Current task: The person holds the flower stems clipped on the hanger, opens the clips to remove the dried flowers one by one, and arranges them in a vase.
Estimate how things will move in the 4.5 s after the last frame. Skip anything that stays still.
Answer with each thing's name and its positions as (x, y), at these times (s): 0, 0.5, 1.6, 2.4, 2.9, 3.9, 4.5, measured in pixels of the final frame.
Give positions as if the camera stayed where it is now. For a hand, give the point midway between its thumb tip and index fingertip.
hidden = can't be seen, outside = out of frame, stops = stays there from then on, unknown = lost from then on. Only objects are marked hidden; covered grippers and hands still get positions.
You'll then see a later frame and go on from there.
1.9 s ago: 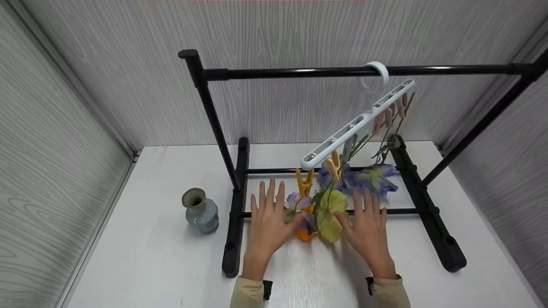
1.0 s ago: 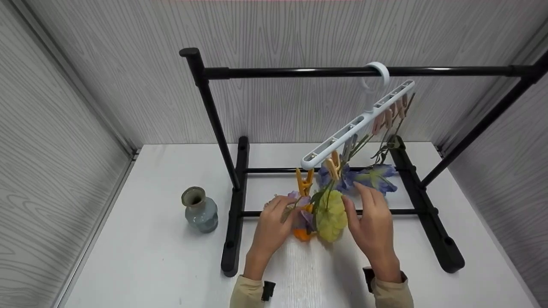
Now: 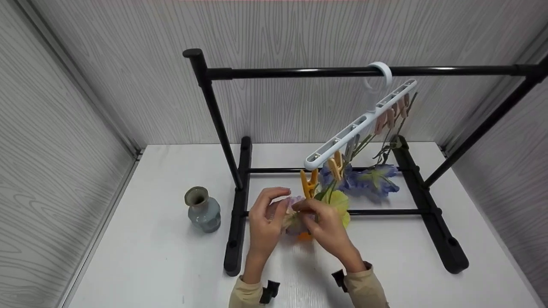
purple iris flower: (295, 214) (295, 215) (286, 225) (303, 226) (325, 213) (365, 202) (357, 218)
left hand: (287, 192) (300, 167) (304, 163) (295, 154) (277, 147) unknown
right hand: (294, 206) (287, 211) (284, 214) (310, 208) (336, 201) (343, 201) (338, 211)

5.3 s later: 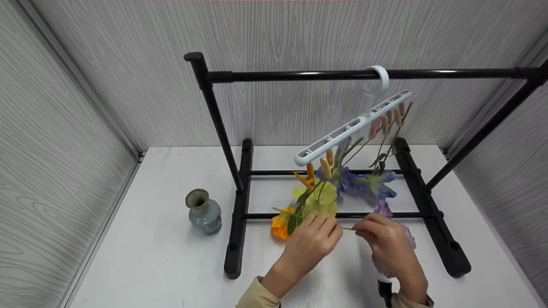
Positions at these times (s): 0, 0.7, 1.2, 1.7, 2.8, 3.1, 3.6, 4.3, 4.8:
purple iris flower: (390, 231) (376, 222) (352, 209) (329, 217) (287, 205) (264, 185) (219, 158) (194, 152) (198, 158)
left hand: (332, 222) (316, 217) (299, 213) (272, 201) (232, 193) (222, 187) (201, 184) (191, 184) (191, 183)
right hand: (351, 228) (332, 221) (327, 215) (347, 204) (348, 205) (348, 205) (348, 204) (346, 188) (344, 166)

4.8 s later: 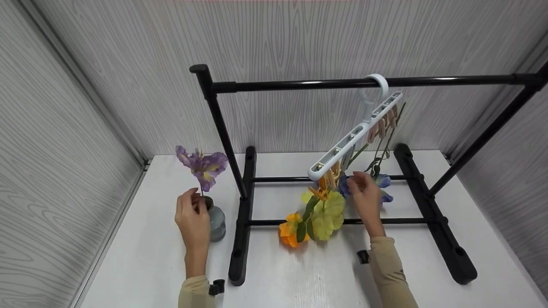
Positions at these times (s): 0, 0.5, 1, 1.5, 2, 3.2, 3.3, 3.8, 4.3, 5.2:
blue iris flower: (344, 186) (343, 187) (345, 187) (345, 188) (345, 192) (360, 217) (361, 216) (364, 218) (362, 219) hidden
left hand: (196, 190) (204, 190) (236, 193) (311, 216) (312, 186) (323, 182) (331, 186) (359, 175) (377, 143) (393, 141)
right hand: (347, 172) (338, 170) (336, 174) (340, 175) (346, 177) (359, 194) stops

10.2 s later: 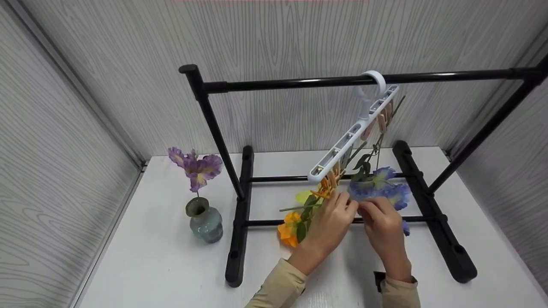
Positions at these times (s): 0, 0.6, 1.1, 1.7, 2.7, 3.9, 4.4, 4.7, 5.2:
blue iris flower: (387, 201) (376, 195) (354, 219) (327, 210) (280, 188) (172, 176) (173, 177) (179, 187) (189, 211)
left hand: (347, 200) (337, 200) (315, 203) (285, 197) (244, 192) (183, 191) (185, 196) (184, 197) (189, 207)
right hand: (357, 202) (348, 203) (373, 193) (377, 191) (374, 193) (372, 193) (377, 187) (385, 173) (381, 154)

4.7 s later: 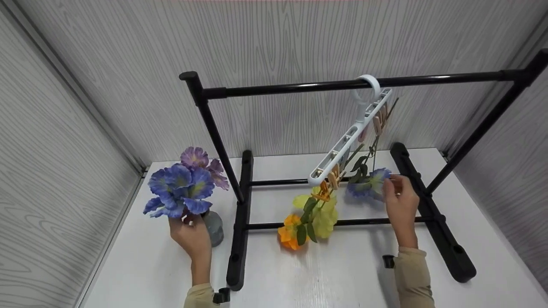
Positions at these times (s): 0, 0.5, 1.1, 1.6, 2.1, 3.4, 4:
blue iris flower: (180, 191) (190, 214) stops
blue iris flower: (369, 186) (369, 186) (361, 191) (357, 194) (354, 196) (375, 213) (377, 217)
left hand: (184, 201) (190, 211) (193, 217) (194, 222) (195, 224) (262, 227) (353, 217)
right hand: (383, 174) (378, 156) (369, 154) (359, 159) (356, 156) (380, 179) (385, 191)

